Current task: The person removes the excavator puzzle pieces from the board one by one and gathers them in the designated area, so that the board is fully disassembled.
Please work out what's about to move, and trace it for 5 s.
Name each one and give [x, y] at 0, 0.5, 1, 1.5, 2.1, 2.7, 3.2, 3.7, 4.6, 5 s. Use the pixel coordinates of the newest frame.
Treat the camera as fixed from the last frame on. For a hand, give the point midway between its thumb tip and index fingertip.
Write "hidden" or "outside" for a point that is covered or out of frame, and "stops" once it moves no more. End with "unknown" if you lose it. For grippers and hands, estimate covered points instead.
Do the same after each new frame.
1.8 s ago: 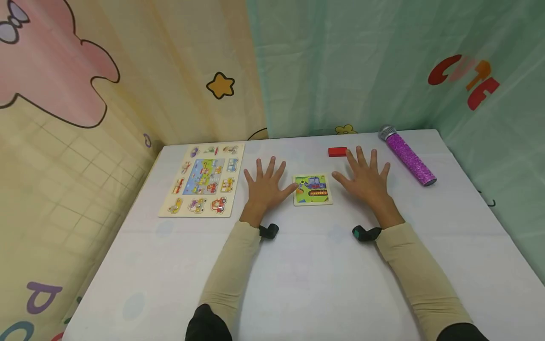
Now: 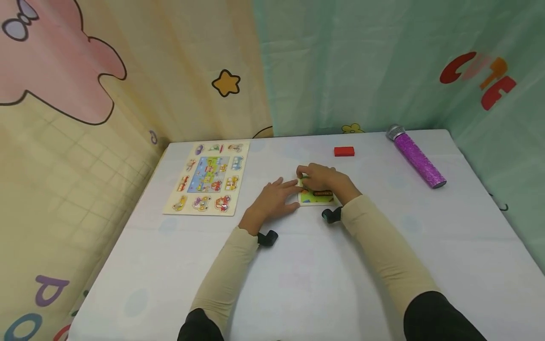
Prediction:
green corner jigsaw piece: hidden hidden hidden hidden [305, 178] [305, 177] [329, 170] [354, 179] stops
right hand: [300, 180] [300, 181] [298, 180] [298, 176] [303, 176] [304, 177] [334, 168] [356, 175] stops

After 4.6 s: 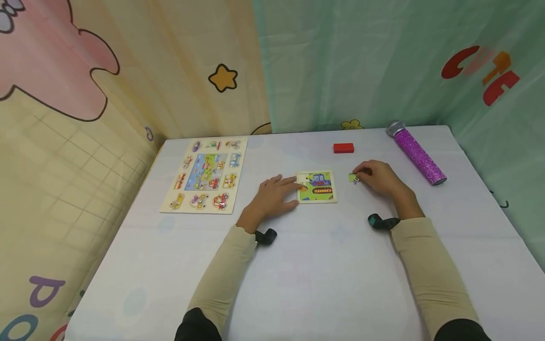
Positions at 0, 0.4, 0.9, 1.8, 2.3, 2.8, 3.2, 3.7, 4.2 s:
right hand: [356, 174] [356, 171] [325, 173] [308, 180] [308, 181] [310, 179] [314, 176] stops

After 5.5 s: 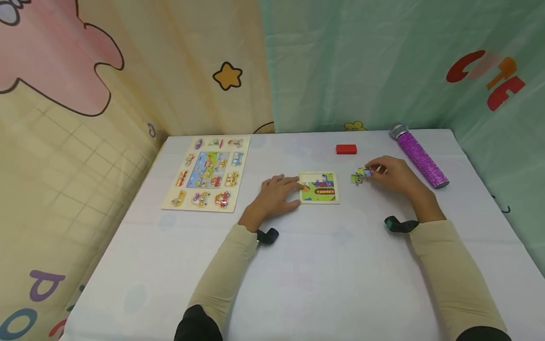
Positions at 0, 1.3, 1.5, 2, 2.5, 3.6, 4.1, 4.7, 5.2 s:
green and purple corner jigsaw piece: [329, 177] [329, 177] [329, 177] [329, 177] [329, 177] [328, 177] [329, 176] [332, 172] [390, 173]
right hand: [369, 170] [380, 177] [379, 177] [379, 177] [377, 168] [324, 180] [325, 176] [333, 167] [391, 164]

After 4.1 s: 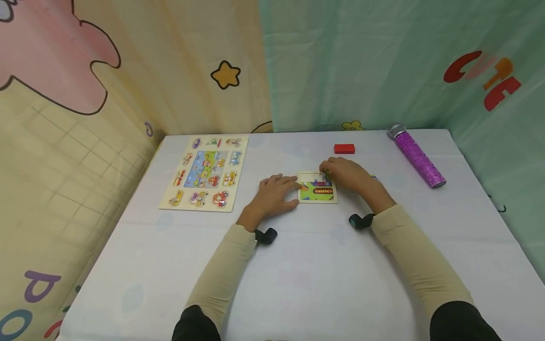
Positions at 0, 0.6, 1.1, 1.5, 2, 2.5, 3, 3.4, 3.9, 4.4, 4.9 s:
green and purple corner jigsaw piece: [327, 175] [330, 171] [388, 172] [389, 179] stops
right hand: [323, 176] [332, 166] [389, 164] [391, 173] [390, 172] [390, 172] [388, 174] [386, 175] [367, 166] [307, 183] [308, 185]

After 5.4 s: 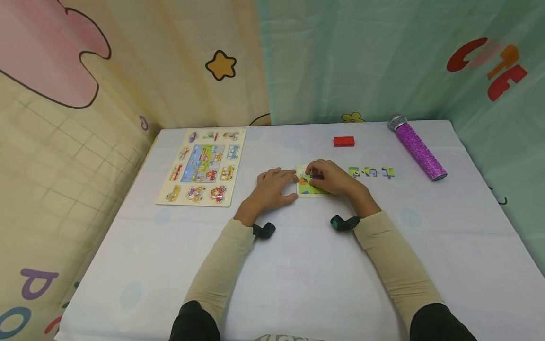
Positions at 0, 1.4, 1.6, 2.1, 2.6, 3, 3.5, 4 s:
green and yellow jigsaw piece: [305, 180] [307, 179] [307, 178] [320, 166] [355, 179] [356, 184] stops
right hand: [307, 179] [308, 177] [308, 177] [322, 167] [361, 181] stops

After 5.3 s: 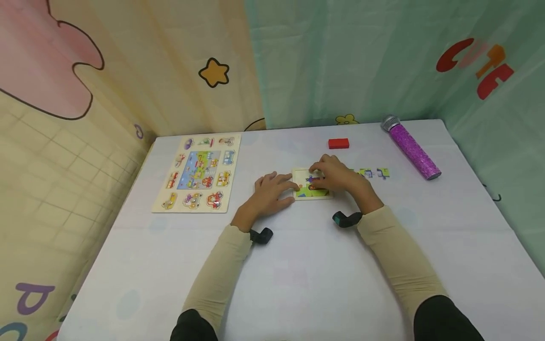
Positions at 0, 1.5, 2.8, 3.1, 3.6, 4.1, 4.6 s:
purple and red jigsaw piece: [313, 182] [315, 179] [369, 184] [369, 185] [368, 185] [368, 186] hidden
right hand: [309, 179] [314, 177] [374, 184] [373, 184] [373, 184] [365, 176] [322, 181]

